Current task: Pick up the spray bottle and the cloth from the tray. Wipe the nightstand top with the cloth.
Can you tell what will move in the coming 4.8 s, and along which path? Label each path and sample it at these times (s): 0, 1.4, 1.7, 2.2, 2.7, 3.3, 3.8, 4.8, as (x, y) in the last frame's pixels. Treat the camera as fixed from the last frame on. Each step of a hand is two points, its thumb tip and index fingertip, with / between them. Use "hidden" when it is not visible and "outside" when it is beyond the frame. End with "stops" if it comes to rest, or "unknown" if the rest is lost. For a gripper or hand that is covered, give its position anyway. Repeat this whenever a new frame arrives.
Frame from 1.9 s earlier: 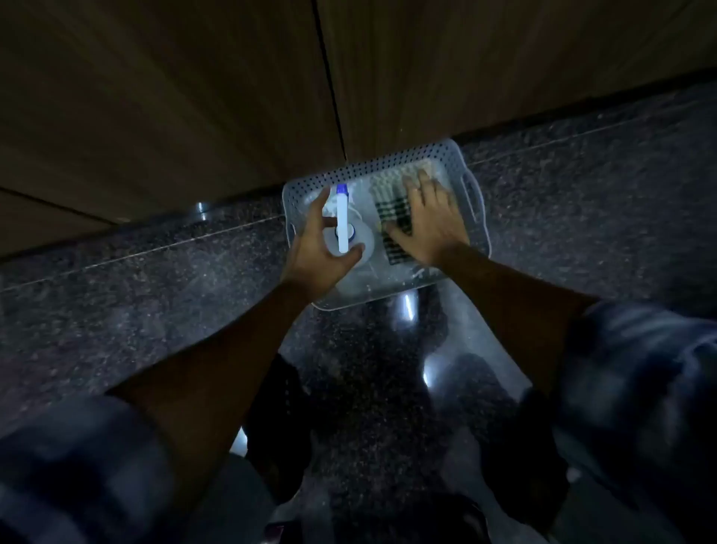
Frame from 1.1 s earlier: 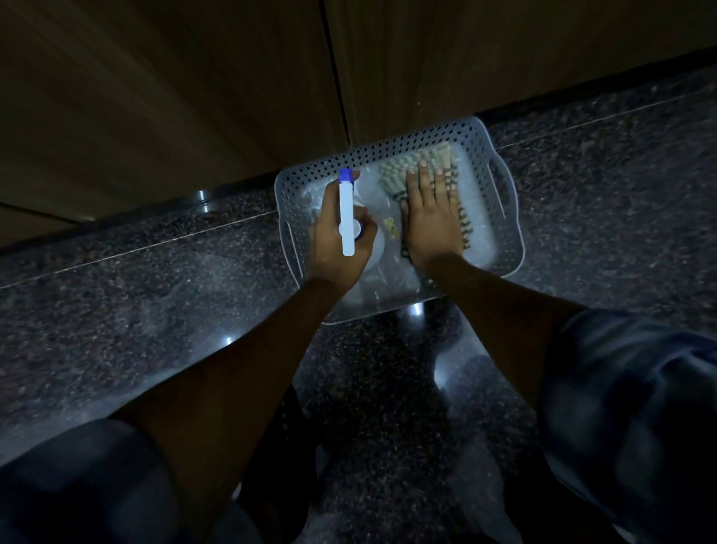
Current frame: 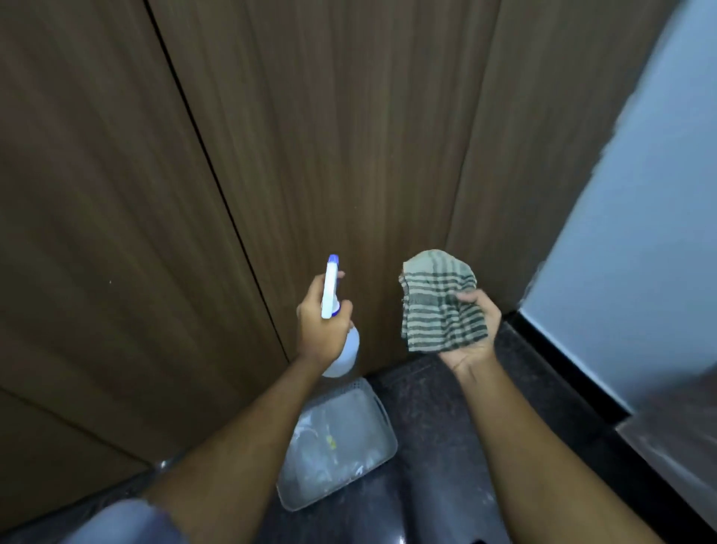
white spray bottle with blue nozzle: (338, 325) outside (699, 448) (654, 412) (629, 394) (630, 386) (630, 391) (556, 427)
green striped cloth: (440, 303) outside outside outside outside outside outside outside
left hand: (342, 307)/(346, 278) outside outside (714, 409)/(708, 410) (691, 394)/(682, 391) (690, 387)/(685, 387) (696, 400)/(680, 395) (614, 435)/(610, 438)
right hand: (453, 294)/(437, 277) outside outside outside outside (698, 398)/outside outside (695, 493)/(693, 455)

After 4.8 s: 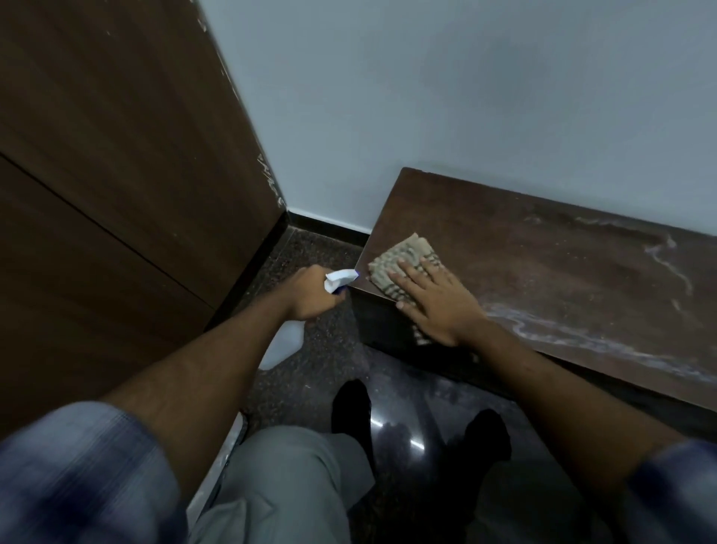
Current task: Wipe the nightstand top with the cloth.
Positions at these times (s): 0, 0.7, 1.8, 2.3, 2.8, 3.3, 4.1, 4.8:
white spray bottle with blue nozzle: (294, 326) (293, 331) (386, 248) (399, 248) (495, 266) (472, 255) (576, 268) (556, 269)
green striped cloth: (408, 275) (406, 249) (524, 213) (484, 223) (617, 273) (636, 231) (709, 300) (695, 242)
left hand: (339, 296)/(337, 301) (336, 302)/(339, 300) (434, 222)/(427, 220) (447, 220)/(448, 217) (541, 237)/(539, 243) (524, 225)/(519, 230) (632, 237)/(628, 241) (618, 240)/(614, 242)
right hand: (402, 299)/(397, 267) (371, 262)/(404, 240) (490, 212)/(506, 199) (462, 241)/(459, 219) (603, 290)/(608, 266) (595, 233)/(623, 219) (671, 303)/(693, 288) (654, 252)/(676, 239)

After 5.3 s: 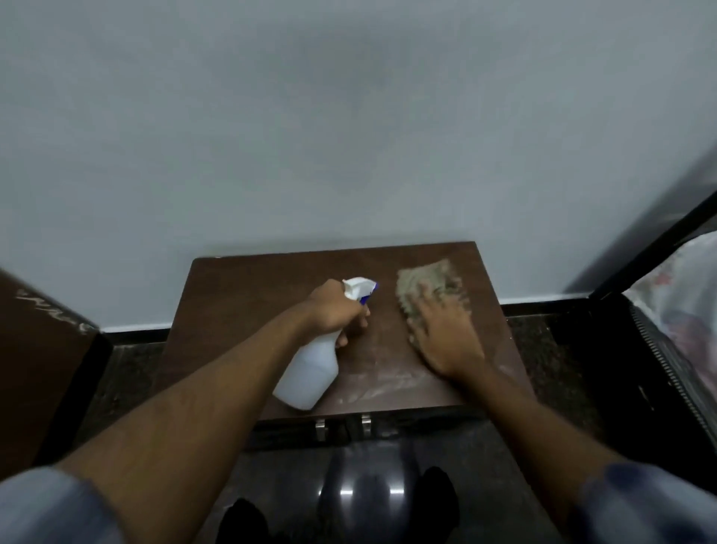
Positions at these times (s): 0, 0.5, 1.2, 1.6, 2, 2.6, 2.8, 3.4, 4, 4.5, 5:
white spray bottle with blue nozzle: (317, 353) (276, 397) (173, 478) (85, 535) (68, 535) (108, 402) (111, 414) (119, 485) (258, 530) (345, 490) (376, 469)
green striped cloth: (431, 293) (425, 305) (335, 346) (274, 362) (240, 336) (239, 302) (206, 278) (235, 372) (373, 371) (491, 365) (499, 348)
left hand: (357, 316)/(360, 321) (316, 346)/(322, 349) (235, 429)/(242, 427) (135, 454)/(145, 450) (119, 451)/(130, 439) (146, 345)/(152, 342) (147, 353)/(156, 345) (175, 409)/(188, 378) (302, 454)/(306, 459) (382, 421)/(389, 427) (416, 413)/(422, 409)
right hand: (411, 323)/(413, 292) (406, 326)/(418, 301) (329, 381)/(330, 347) (262, 395)/(264, 361) (228, 359)/(232, 331) (227, 329)/(231, 300) (184, 304)/(189, 280) (229, 417)/(234, 387) (365, 412)/(366, 372) (477, 391)/(484, 357) (474, 373)/(487, 344)

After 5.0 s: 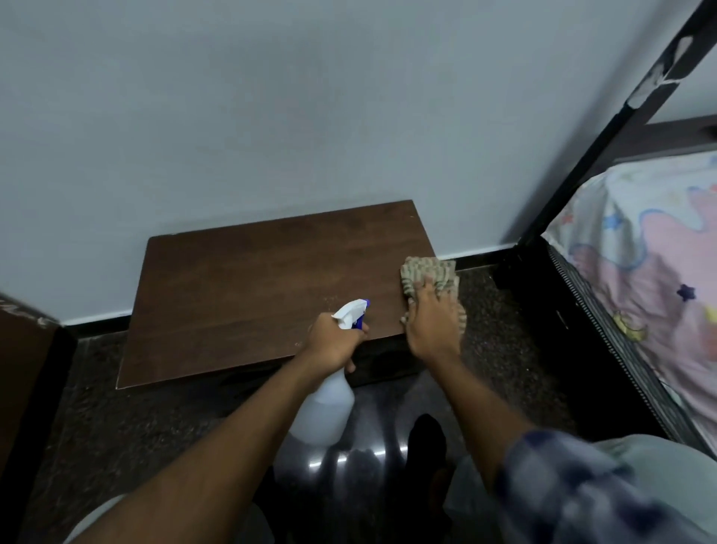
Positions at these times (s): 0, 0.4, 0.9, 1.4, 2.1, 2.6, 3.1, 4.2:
white spray bottle with blue nozzle: (329, 388) (350, 360) (338, 310) (324, 297) (306, 273) (275, 290) (208, 302) (84, 342)
green striped cloth: (431, 286) (438, 286) (428, 280) (410, 252) (392, 227) (402, 229) (301, 246) (167, 245)
left hand: (359, 339)/(365, 337) (380, 313)/(383, 315) (377, 276)/(378, 274) (357, 262)/(361, 260) (336, 235)/(340, 233) (299, 251)/(308, 254) (226, 264)/(242, 254) (106, 296)/(118, 286)
right hand: (412, 308)/(422, 285) (421, 308)/(431, 290) (409, 294)/(413, 274) (384, 268)/(393, 251) (379, 241)/(385, 219) (380, 242)/(391, 222) (296, 265)/(294, 243) (155, 260)/(153, 244)

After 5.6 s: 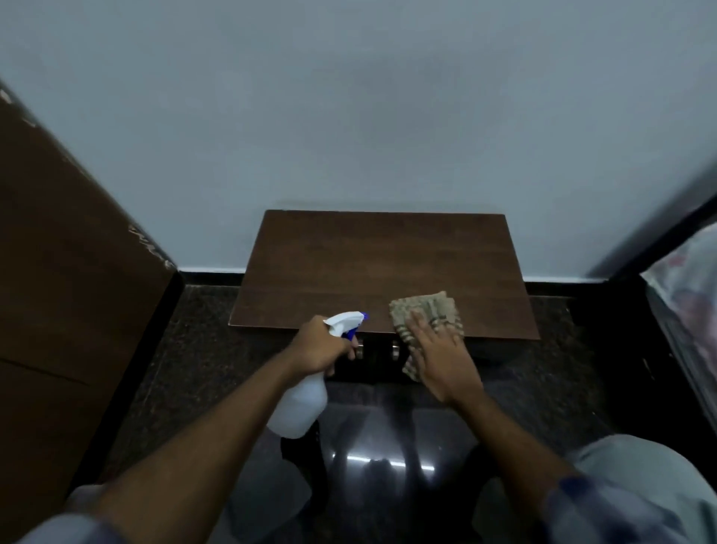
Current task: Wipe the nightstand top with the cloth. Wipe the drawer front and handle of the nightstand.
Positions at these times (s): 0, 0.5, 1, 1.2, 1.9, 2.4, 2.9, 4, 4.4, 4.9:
white spray bottle with blue nozzle: (307, 385) (392, 393) (351, 394) (342, 396) (340, 431) (336, 424) (343, 413) (366, 416) (389, 410) (389, 406)
green striped cloth: (426, 322) (520, 304) (516, 307) (510, 311) (412, 399) (381, 346) (425, 348) (448, 352) (465, 350) (457, 335)
left hand: (343, 350)/(353, 350) (424, 350)/(429, 346) (370, 356)/(380, 347) (360, 361)/(369, 347) (362, 393)/(373, 384) (353, 385)/(364, 372) (364, 376)/(369, 370) (382, 381)/(393, 364) (409, 373)/(416, 358) (404, 376)/(409, 357)
right hand: (415, 351)/(415, 321) (501, 319)/(508, 300) (495, 328)/(509, 304) (485, 328)/(499, 306) (432, 393)/(412, 387) (401, 348)/(385, 332) (434, 345)/(426, 331) (471, 351)/(453, 332) (479, 345)/(463, 332) (489, 334)/(465, 317)

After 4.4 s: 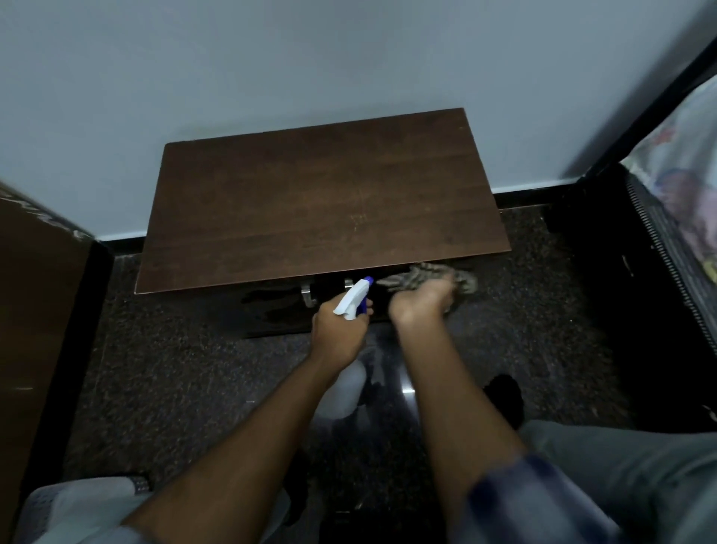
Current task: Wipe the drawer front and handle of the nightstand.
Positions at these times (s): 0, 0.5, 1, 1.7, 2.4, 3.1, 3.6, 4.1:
white spray bottle with blue nozzle: (344, 361) (344, 356) (358, 354) (374, 370) (388, 367) (375, 365) (386, 367) (369, 371)
green striped cloth: (428, 279) (415, 263) (445, 276) (431, 295) (479, 330) (419, 303) (470, 342) (410, 310)
left hand: (362, 317)/(370, 297) (358, 320)/(362, 298) (376, 318)/(387, 293) (393, 336)/(400, 324) (411, 328)/(411, 312) (389, 338)/(393, 321) (407, 338)/(410, 333) (383, 344)/(386, 337)
right hand: (443, 271)/(424, 259) (452, 256)/(423, 241) (488, 248)/(453, 239) (452, 278)/(439, 280) (501, 330)/(487, 316) (457, 286)/(435, 279) (480, 341)/(464, 332) (442, 301)/(416, 291)

